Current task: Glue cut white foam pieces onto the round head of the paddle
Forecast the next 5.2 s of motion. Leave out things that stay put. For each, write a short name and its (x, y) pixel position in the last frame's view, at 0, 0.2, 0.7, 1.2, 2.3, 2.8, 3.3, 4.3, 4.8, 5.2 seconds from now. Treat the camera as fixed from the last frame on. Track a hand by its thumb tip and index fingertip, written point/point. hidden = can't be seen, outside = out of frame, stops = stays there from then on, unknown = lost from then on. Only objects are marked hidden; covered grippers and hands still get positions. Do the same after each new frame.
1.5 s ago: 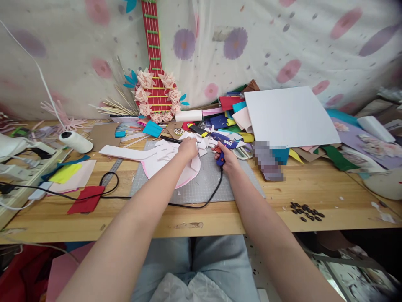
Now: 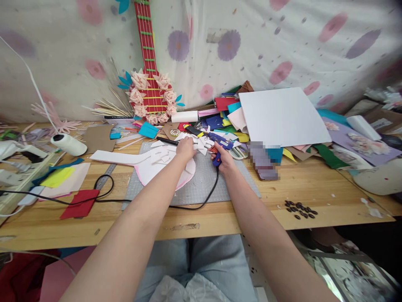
blue hot glue gun: (218, 144) (218, 144) (208, 148) (209, 149) (191, 158) stops
small white foam piece: hidden (190, 139) (168, 164) (167, 154) (164, 159) (168, 160) stops
left hand: (195, 151)/(194, 144) (193, 139)/(189, 138) (172, 159)/(172, 167) (173, 149)/(173, 149) (162, 153)/(169, 156) (165, 155)/(170, 161) stops
right hand: (214, 140)/(214, 147) (213, 141)/(212, 147) (202, 148)/(202, 154) (202, 149)/(202, 153) (185, 165)/(191, 166) (187, 161)/(192, 163) (187, 162)/(189, 162) (187, 168)/(192, 166) stops

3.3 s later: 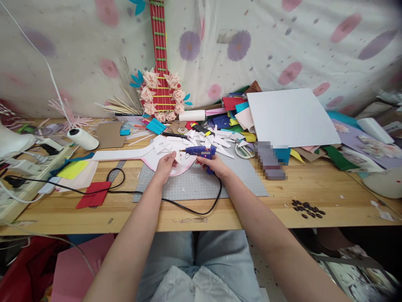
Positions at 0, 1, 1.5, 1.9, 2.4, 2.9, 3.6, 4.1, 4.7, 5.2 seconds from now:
blue hot glue gun: (202, 153) (201, 156) (201, 156) (202, 155) (224, 144) (223, 144) stops
small white foam piece: (178, 156) (176, 155) (177, 156) (177, 155) (184, 156) (188, 159) (189, 161) (189, 160) (187, 157) (187, 156)
left hand: (175, 151)/(179, 158) (174, 150)/(178, 155) (176, 151)/(177, 155) (176, 151)/(178, 157) (190, 161)/(192, 156) (184, 161)/(191, 164) (182, 163)/(193, 160) (188, 163)/(192, 162) stops
right hand: (196, 158)/(197, 159) (196, 164)/(200, 162) (196, 163)/(200, 163) (196, 161)/(202, 163) (219, 141)/(219, 148) (217, 143)/(217, 149) stops

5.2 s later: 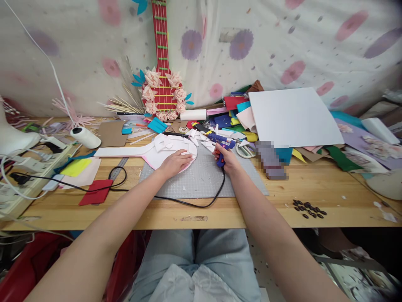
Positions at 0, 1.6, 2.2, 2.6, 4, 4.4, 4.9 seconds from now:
translucent glue stick: hidden (137, 129) (170, 153) (179, 154) (201, 155) (201, 156) (245, 143)
left hand: (188, 162)/(194, 161) (128, 131)/(124, 132) (162, 153)/(159, 162) (170, 154)/(168, 164) (197, 162)/(197, 168) (200, 156)/(199, 167) (190, 146)/(195, 145)
right hand: (215, 143)/(216, 149) (213, 144)/(215, 144) (212, 149)/(218, 144) (209, 151)/(215, 145) (217, 149)/(220, 140) (217, 149)/(221, 141) (218, 143)/(219, 143)

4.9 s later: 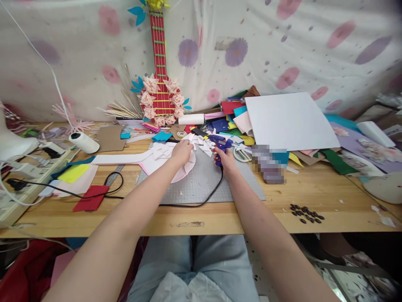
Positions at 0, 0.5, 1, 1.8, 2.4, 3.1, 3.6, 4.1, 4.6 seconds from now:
blue hot glue gun: (220, 145) (223, 144) (216, 146) (193, 160) (194, 159) (197, 155) (197, 155) (195, 159) (194, 161)
translucent glue stick: (242, 148) (245, 147) (239, 147) (218, 152) (219, 153) (222, 152) (222, 152) (220, 152) (219, 153)
long white foam strip: hidden (200, 141) (176, 150) (167, 159) (170, 160) (175, 164) (175, 164) (172, 162) (170, 162)
left hand: (188, 151)/(193, 149) (197, 146)/(196, 149) (175, 142)/(174, 142) (166, 156)/(168, 152) (170, 158)/(172, 153) (175, 161)/(178, 158) (175, 161)/(178, 159) (171, 159)/(174, 156) (169, 158)/(172, 156)
right hand: (215, 147)/(216, 147) (219, 144)/(218, 144) (212, 148)/(210, 151) (192, 166)/(197, 169) (192, 164)/(198, 168) (194, 160)/(197, 164) (194, 160)/(199, 163) (193, 165)/(198, 168) (192, 168)/(197, 171)

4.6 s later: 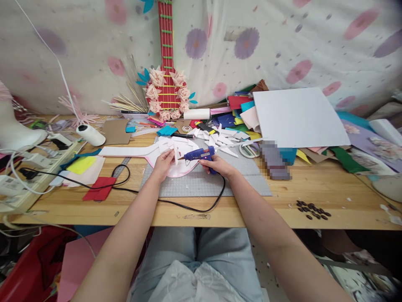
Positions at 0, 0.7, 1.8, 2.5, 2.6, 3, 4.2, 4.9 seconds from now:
blue hot glue gun: (200, 154) (203, 151) (218, 144) stops
translucent glue stick: (226, 147) (229, 146) (242, 146) stops
long white foam strip: (176, 155) (179, 158) (183, 167) (185, 166) (185, 166) (185, 166) (181, 168) (181, 169)
left hand: (176, 151)/(178, 149) (179, 153)/(182, 154) (180, 170)/(182, 169) (180, 171)/(185, 164) (180, 171)/(185, 164) (180, 170)/(184, 164) (173, 174)/(177, 168) (173, 174)/(177, 168)
right hand: (199, 161)/(203, 165) (200, 157)/(205, 161) (213, 145)/(214, 150) stops

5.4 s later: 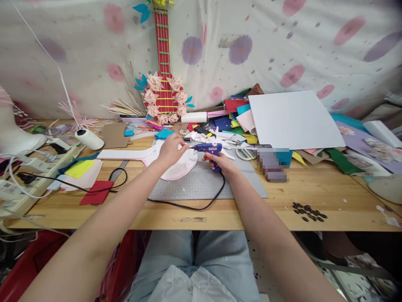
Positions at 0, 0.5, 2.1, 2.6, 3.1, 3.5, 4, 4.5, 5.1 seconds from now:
blue hot glue gun: (209, 149) hidden (222, 143) (203, 153) (198, 155) stops
translucent glue stick: (234, 148) hidden (246, 145) (227, 148) (223, 150) stops
short white foam piece: hidden hidden (192, 129) (171, 152) (171, 155) (171, 155) stops
left hand: (189, 144)/(186, 148) (229, 145)/(228, 149) (191, 131)/(192, 132) (172, 150)/(168, 153) (171, 151)/(171, 151) (171, 152)/(172, 152) (173, 153)/(174, 154) (175, 154)/(175, 158) (173, 153)/(175, 157)

